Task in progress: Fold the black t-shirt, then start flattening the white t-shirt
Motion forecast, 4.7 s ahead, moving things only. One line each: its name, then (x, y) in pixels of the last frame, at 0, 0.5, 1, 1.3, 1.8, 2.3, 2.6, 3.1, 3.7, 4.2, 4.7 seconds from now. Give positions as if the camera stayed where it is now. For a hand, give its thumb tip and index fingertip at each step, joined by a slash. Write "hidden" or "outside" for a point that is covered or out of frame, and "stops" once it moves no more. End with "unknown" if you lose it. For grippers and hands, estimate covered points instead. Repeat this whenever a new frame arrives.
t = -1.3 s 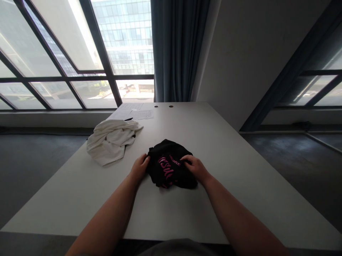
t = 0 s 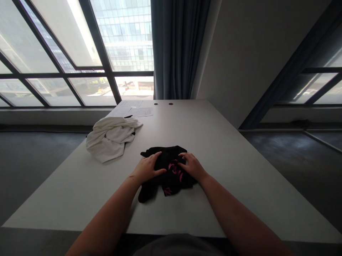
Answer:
left hand: (164, 169)/(161, 154) (131, 147)/(131, 149) (147, 154)/(151, 154) (156, 158)/(157, 160) (151, 157)/(151, 161) (153, 158)/(153, 149) (151, 157)/(151, 150) (142, 150)/(141, 149) (125, 153)/(121, 147) (141, 153)/(138, 149) (143, 153)/(142, 150)
right hand: (177, 164)/(178, 156) (191, 152)/(191, 149) (186, 156)/(183, 154) (181, 162)/(178, 157) (191, 151)/(188, 150) (180, 163)/(176, 155) (182, 160)/(179, 155) (192, 150)/(191, 153) (187, 156)/(182, 156) (194, 150)/(192, 151) (184, 161)/(182, 151)

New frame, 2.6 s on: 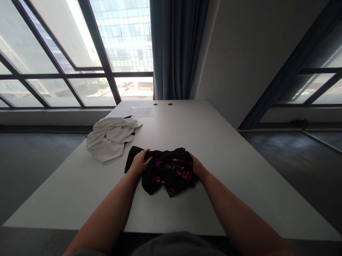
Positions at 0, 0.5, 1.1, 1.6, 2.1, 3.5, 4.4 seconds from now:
black t-shirt with pink lettering: (166, 170) (167, 167) (164, 168) (166, 168) (167, 169) (172, 165) (178, 162)
left hand: (151, 157)/(150, 150) (141, 150)/(141, 149) (125, 153)/(121, 147) (141, 153)/(138, 149) (143, 153)/(141, 150) (133, 151)/(129, 143) (145, 153)/(148, 148)
right hand: (181, 159)/(178, 155) (191, 150)/(190, 153) (186, 156)/(182, 156) (193, 150)/(191, 151) (183, 161)/(181, 151) (243, 145)/(242, 148) (213, 152)/(216, 147)

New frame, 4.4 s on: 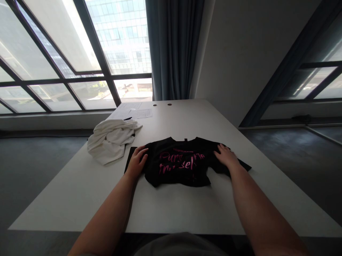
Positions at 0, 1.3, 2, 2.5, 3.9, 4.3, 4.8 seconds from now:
left hand: (146, 154)/(148, 149) (136, 154)/(131, 147) (144, 153)/(144, 148) (152, 160)/(152, 152) stops
right hand: (215, 150)/(217, 145) (201, 154)/(198, 157) (201, 154)/(198, 158) (201, 154)/(206, 161) unknown

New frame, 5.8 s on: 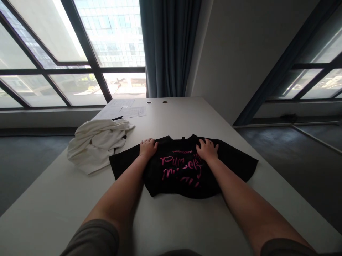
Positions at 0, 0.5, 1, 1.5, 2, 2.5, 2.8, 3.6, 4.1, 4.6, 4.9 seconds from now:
black t-shirt with pink lettering: (181, 167) (181, 169) (181, 170) (181, 168) (182, 168) (181, 168) (180, 168) (180, 164) (179, 161) stops
left hand: (157, 142)/(156, 143) (155, 146)/(155, 140) (155, 150)/(158, 147) (159, 145)/(160, 140) (162, 144)/(162, 143) (166, 145)/(163, 139) (165, 140)/(161, 134) (162, 131)/(160, 126) (151, 146)/(154, 146) (151, 176)/(150, 160) (148, 171)/(147, 168)
right hand: (197, 145)/(199, 141) (201, 143)/(203, 138) (199, 147)/(199, 143) (202, 143)/(203, 141) (194, 146)/(195, 140) (194, 147)/(195, 140) (191, 146)/(193, 139) (186, 131)/(189, 127) (189, 131)/(190, 128) (206, 157)/(203, 156) (215, 181)/(218, 180)

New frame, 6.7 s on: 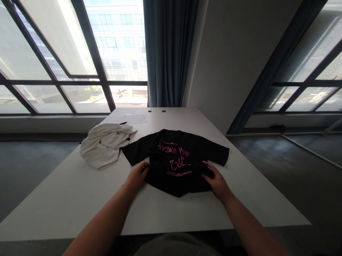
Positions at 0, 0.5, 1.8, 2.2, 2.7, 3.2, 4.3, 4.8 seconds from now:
black t-shirt with pink lettering: (175, 161) (179, 180) (175, 181) (178, 181) (179, 181) (177, 181) (178, 180) (179, 178)
left hand: (148, 168)/(151, 166) (134, 203)/(139, 206) (144, 163)/(145, 152) (140, 161)/(140, 154) (128, 154)/(128, 155) (164, 150)/(161, 146) (172, 137)/(166, 132) (171, 131)/(166, 127)
right hand: (202, 174)/(202, 162) (222, 198)/(213, 182) (218, 161)/(218, 158) (237, 160)/(234, 158) (237, 162)/(234, 160) (197, 151)/(197, 148) (193, 135)/(196, 133) (193, 131)/(196, 129)

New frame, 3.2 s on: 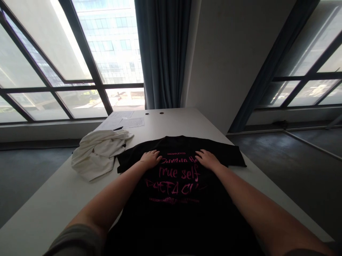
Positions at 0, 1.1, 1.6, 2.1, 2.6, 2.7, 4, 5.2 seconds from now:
black t-shirt with pink lettering: (177, 189) (178, 187) (180, 185) (178, 183) (179, 181) (178, 181) (178, 187) (183, 190)
left hand: (162, 157)/(159, 152) (170, 140)/(164, 135) (169, 134)/(164, 130) (159, 138)/(155, 136) (134, 161)/(134, 154) (135, 159)/(134, 152) (131, 190)/(132, 182) (154, 193)/(156, 182)
right hand: (197, 156)/(197, 152) (193, 138)/(196, 135) (192, 133)/(195, 131) (195, 134)/(194, 135) (194, 139)/(194, 136) (199, 143)/(199, 140) (224, 178)/(227, 176) (202, 199)/(200, 184)

